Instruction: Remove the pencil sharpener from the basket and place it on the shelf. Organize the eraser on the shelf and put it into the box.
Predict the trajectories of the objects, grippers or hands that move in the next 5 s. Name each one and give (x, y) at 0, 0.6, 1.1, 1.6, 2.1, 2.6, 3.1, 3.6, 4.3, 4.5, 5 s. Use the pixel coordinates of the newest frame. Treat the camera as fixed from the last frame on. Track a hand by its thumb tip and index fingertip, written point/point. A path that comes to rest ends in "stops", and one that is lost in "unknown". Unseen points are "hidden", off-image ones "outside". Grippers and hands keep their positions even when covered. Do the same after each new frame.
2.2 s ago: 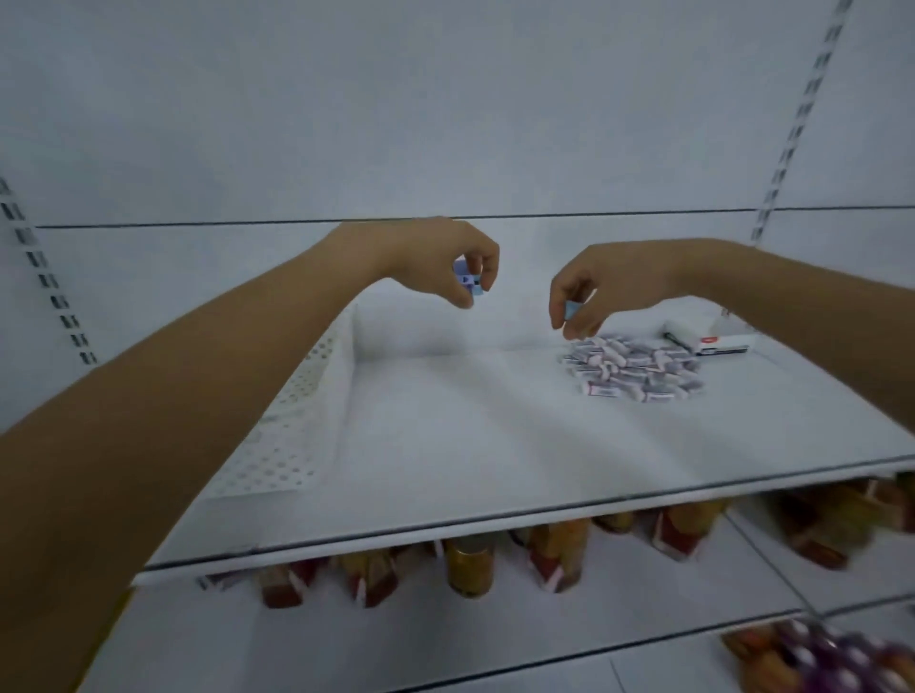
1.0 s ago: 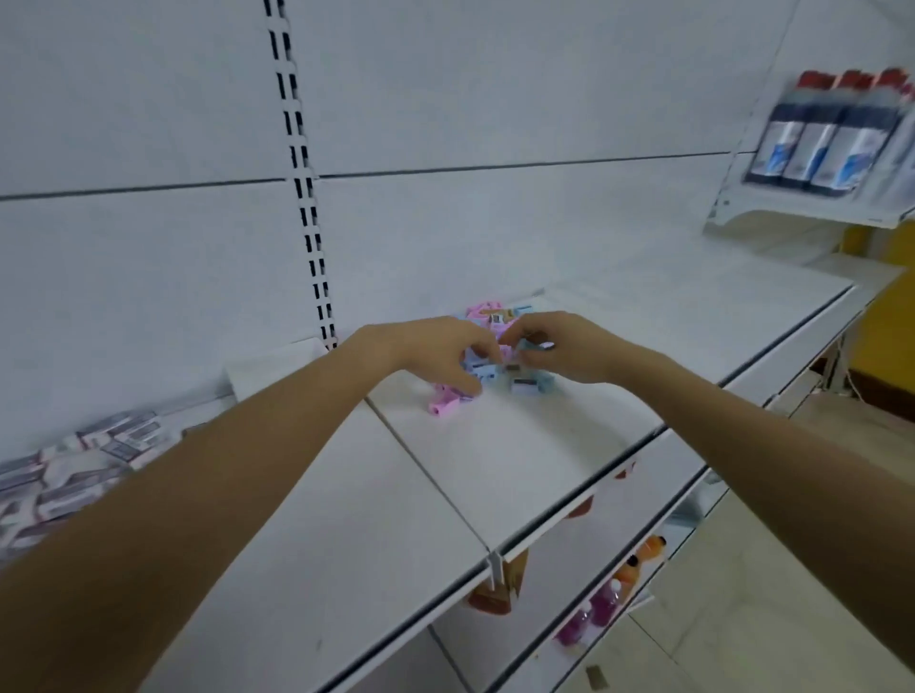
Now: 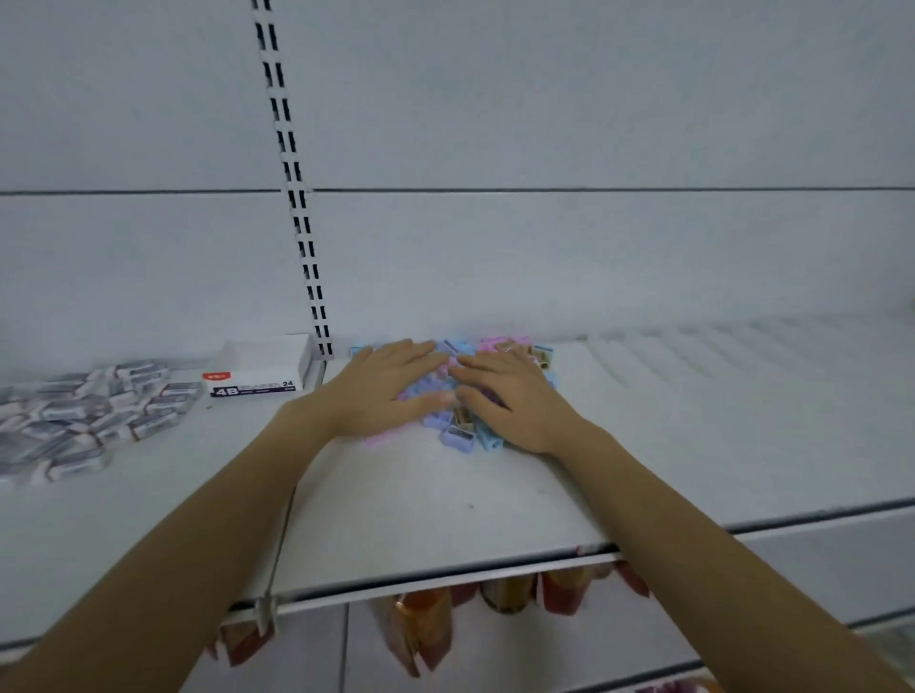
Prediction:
white eraser in printed sleeve: hidden hidden hidden hidden hidden (48, 375) (167, 318) (246, 349) hidden hidden hidden
white eraser in printed sleeve: hidden hidden hidden hidden hidden (110, 385) (238, 307) (285, 344) (292, 359) (286, 356) (279, 356)
left hand: (445, 395)/(449, 345) (449, 362)/(459, 364) (441, 371)/(447, 350) (134, 356)/(170, 344) outside/(11, 398) (52, 397)/(76, 366) (186, 324)/(178, 316) (261, 355)/(252, 344) (246, 350)/(253, 374) (248, 355)/(267, 361) (224, 359)/(260, 369)
right hand: (456, 384)/(444, 364) (459, 391)/(452, 371) (490, 361)/(484, 359) (224, 362)/(215, 331) (94, 380)/(113, 349) (101, 395)/(101, 367) (244, 318)/(236, 299) (294, 347)/(286, 337) (305, 349)/(289, 354) (300, 341)/(295, 354) (288, 345)/(285, 356)

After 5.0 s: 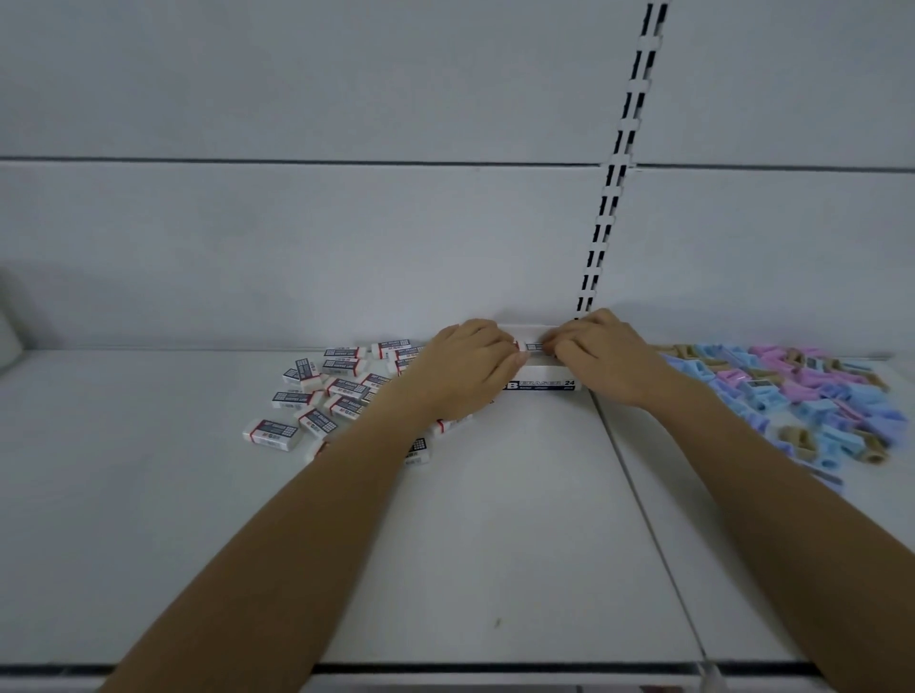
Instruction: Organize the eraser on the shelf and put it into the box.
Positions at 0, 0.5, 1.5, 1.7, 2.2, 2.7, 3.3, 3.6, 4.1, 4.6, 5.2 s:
white eraser in printed sleeve: hidden hidden (437, 377) (444, 376) (491, 296) (517, 352) (513, 350) (513, 350) (501, 347) hidden hidden
white eraser in printed sleeve: hidden hidden (520, 342) (558, 334) (545, 348) (539, 350) (537, 349) (537, 349) hidden hidden hidden
left hand: (524, 353)/(516, 360) (429, 330)/(445, 324) (450, 393)/(465, 373) (449, 387)/(468, 371) (495, 299)/(511, 288) (511, 341)/(503, 351) (524, 358)/(500, 386) (520, 362)/(507, 362) (435, 309)/(449, 305) (381, 351)/(415, 343) (386, 369)/(414, 337)
right hand: (558, 338)/(537, 347) (503, 360)/(482, 349) (521, 358)/(494, 319) (559, 341)/(552, 332) (556, 344)/(548, 341) (548, 342)/(540, 348) (544, 331)/(578, 372) (547, 324)/(576, 366) (535, 331)/(521, 334) (472, 396)/(453, 380) (467, 393)/(439, 381)

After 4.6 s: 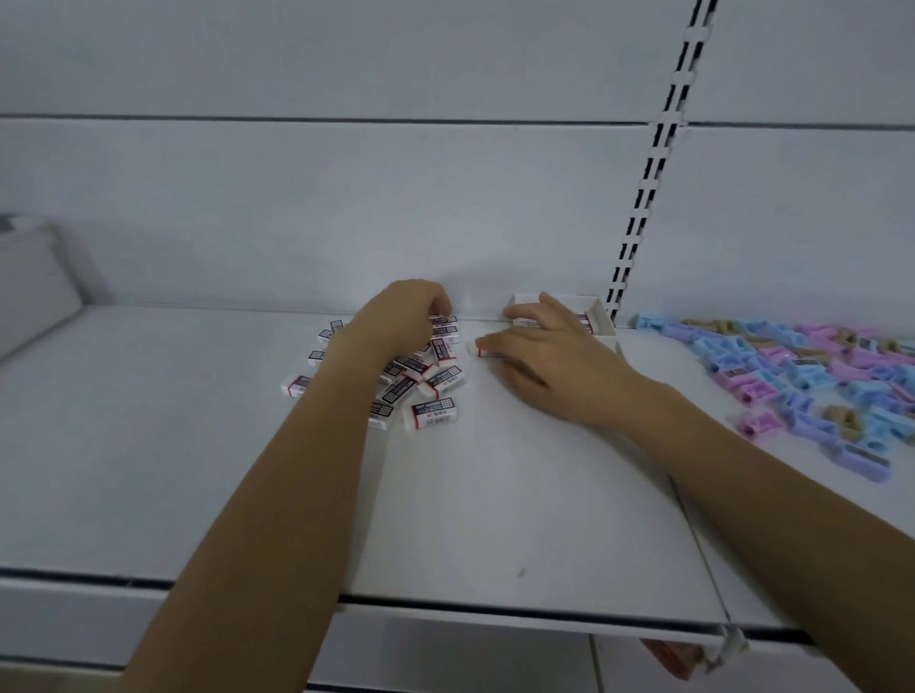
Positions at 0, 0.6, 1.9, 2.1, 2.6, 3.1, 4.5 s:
white eraser in printed sleeve: (442, 319) (431, 324) (532, 321) (543, 318) (545, 320) hidden hidden
white eraser in printed sleeve: (485, 349) (498, 359) (572, 323) (571, 321) (569, 322) hidden hidden
left hand: (412, 316)/(445, 310) (417, 334)/(445, 304) (556, 309)/(534, 333) (561, 327)/(523, 349) (549, 330)/(531, 342) (424, 308)/(448, 309) (523, 286)/(529, 278)
right hand: (502, 362)/(483, 347) (498, 358)/(470, 345) (587, 313)/(583, 326) (584, 297)/(589, 329) (582, 290)/(609, 336) (527, 319)/(510, 318) (586, 300)/(567, 291)

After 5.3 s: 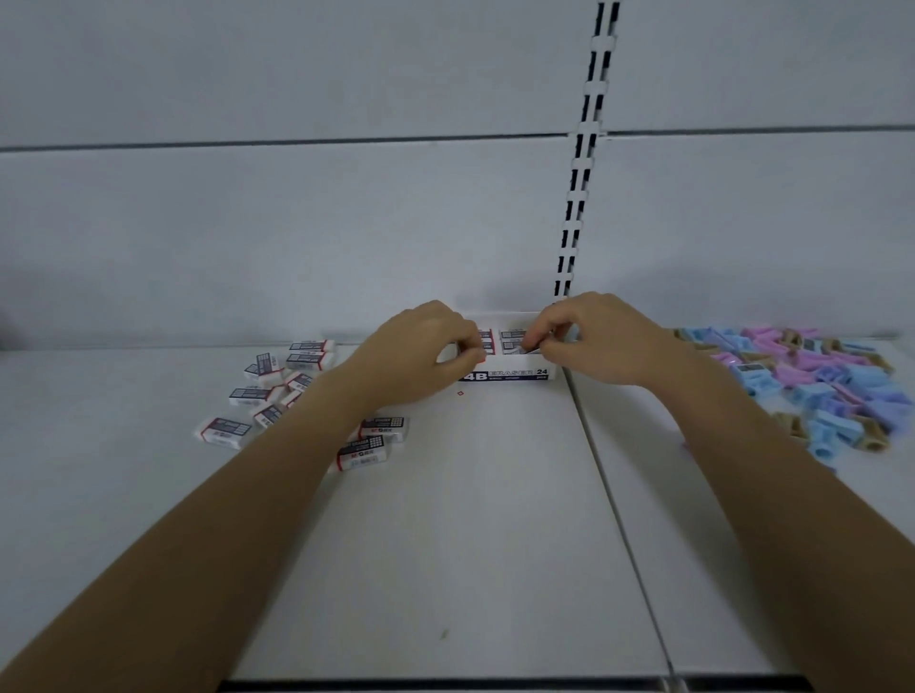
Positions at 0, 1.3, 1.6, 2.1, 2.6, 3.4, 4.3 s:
white eraser in printed sleeve: hidden hidden hidden (379, 362) (390, 353) (482, 339) (482, 334)
white eraser in printed sleeve: hidden (383, 376) (398, 387) (394, 384) (410, 387) (515, 339) (515, 333)
left hand: (485, 347)/(472, 361) (325, 348)/(350, 345) (337, 341)/(367, 330) (364, 343)/(389, 332) (384, 356)/(387, 345) (477, 325)/(475, 333) (491, 337)/(484, 334)
right hand: (539, 340)/(516, 348) (412, 395)/(396, 383) (418, 393)/(401, 387) (412, 400)/(398, 407) (433, 386)/(410, 380) (538, 327)/(513, 329) (537, 321)/(519, 332)

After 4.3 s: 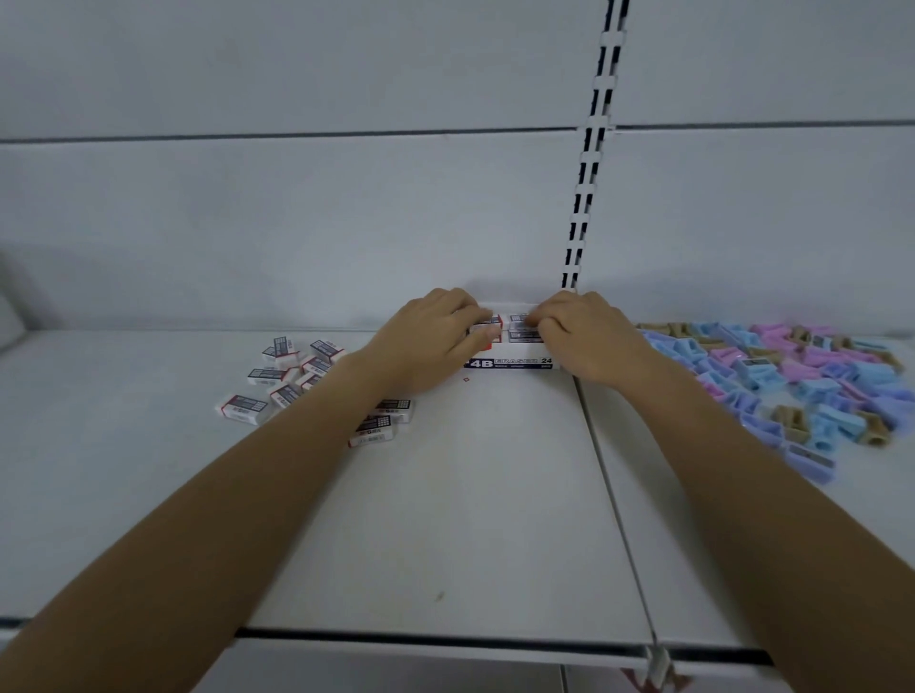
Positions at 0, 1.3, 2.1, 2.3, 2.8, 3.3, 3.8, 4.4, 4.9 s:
white eraser in printed sleeve: hidden hidden (404, 309) (427, 292) (491, 315) (493, 324) (492, 322) (490, 323) hidden
white eraser in printed sleeve: (393, 409) (393, 409) (429, 386) (483, 323) (525, 325) (524, 330) (520, 327) (520, 328) hidden
left hand: (497, 325)/(491, 324) (349, 331)/(377, 332) (406, 325)/(410, 300) (437, 311)/(433, 280) (492, 321)/(481, 318) (494, 315)/(478, 333) (490, 329)/(482, 347) (493, 329)/(494, 330) (381, 316)/(398, 316)
right hand: (543, 312)/(526, 323) (417, 391)/(405, 392) (434, 390)/(399, 365) (482, 338)/(457, 314) (535, 324)/(529, 315) (540, 322)/(520, 318) (542, 313)/(522, 321) (536, 319)/(519, 331) (507, 318)/(490, 313)

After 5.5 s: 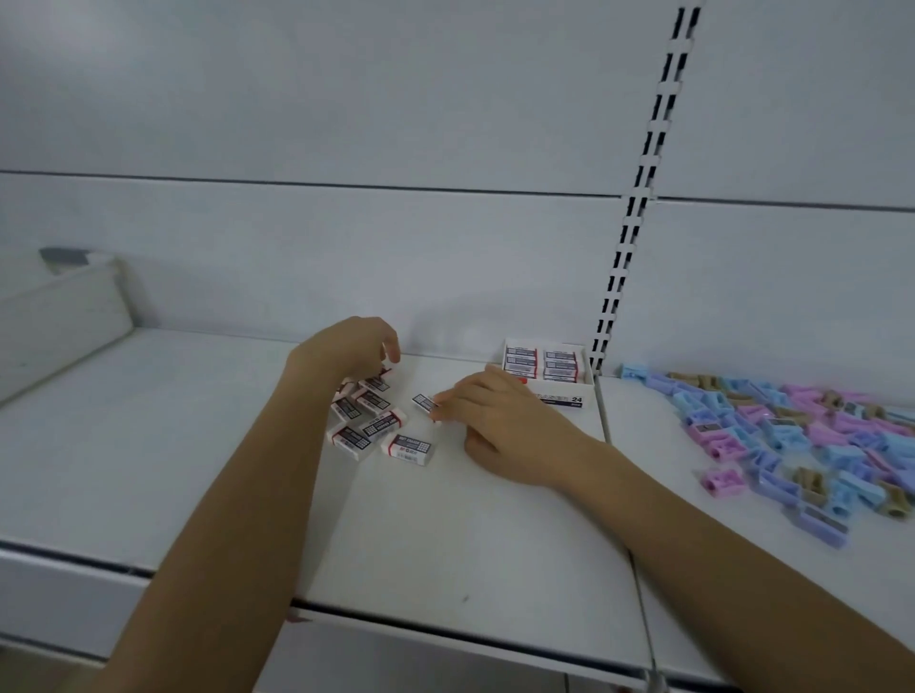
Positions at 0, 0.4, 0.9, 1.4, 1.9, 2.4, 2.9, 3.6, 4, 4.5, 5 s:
white eraser in printed sleeve: (386, 363) (428, 376) (469, 339) (526, 365) (531, 364) (531, 364) (530, 365) hidden hidden hidden hidden
white eraser in printed sleeve: (427, 406) (444, 420) (554, 353) (556, 366) (558, 369) (557, 367) (556, 367) hidden hidden hidden hidden
white eraser in printed sleeve: hidden hidden hidden hidden hidden hidden hidden hidden (360, 372) (379, 355) (476, 362)
white eraser in printed sleeve: (409, 449) (409, 449) (409, 449) (409, 449) (409, 449) (409, 449) (409, 449) (409, 449) (419, 444) (467, 423) (575, 369)
left hand: (358, 355)/(395, 358) (420, 363)/(432, 366) (469, 332)/(472, 327) (525, 359)/(524, 366) (536, 376)/(522, 381) (535, 379)/(527, 379) (535, 378)/(525, 381) (505, 347)/(511, 336) (343, 358)/(364, 360) (370, 363)/(397, 335) (489, 356)/(480, 346)
right hand: (470, 428)/(440, 420) (469, 433)/(462, 426) (567, 358)/(551, 347) (582, 366)/(564, 360) (578, 363)/(561, 367) (580, 367)/(566, 377) (577, 365)/(562, 375) (550, 359)/(544, 354) (416, 450)/(401, 433) (458, 435)/(441, 420) (570, 380)/(554, 357)

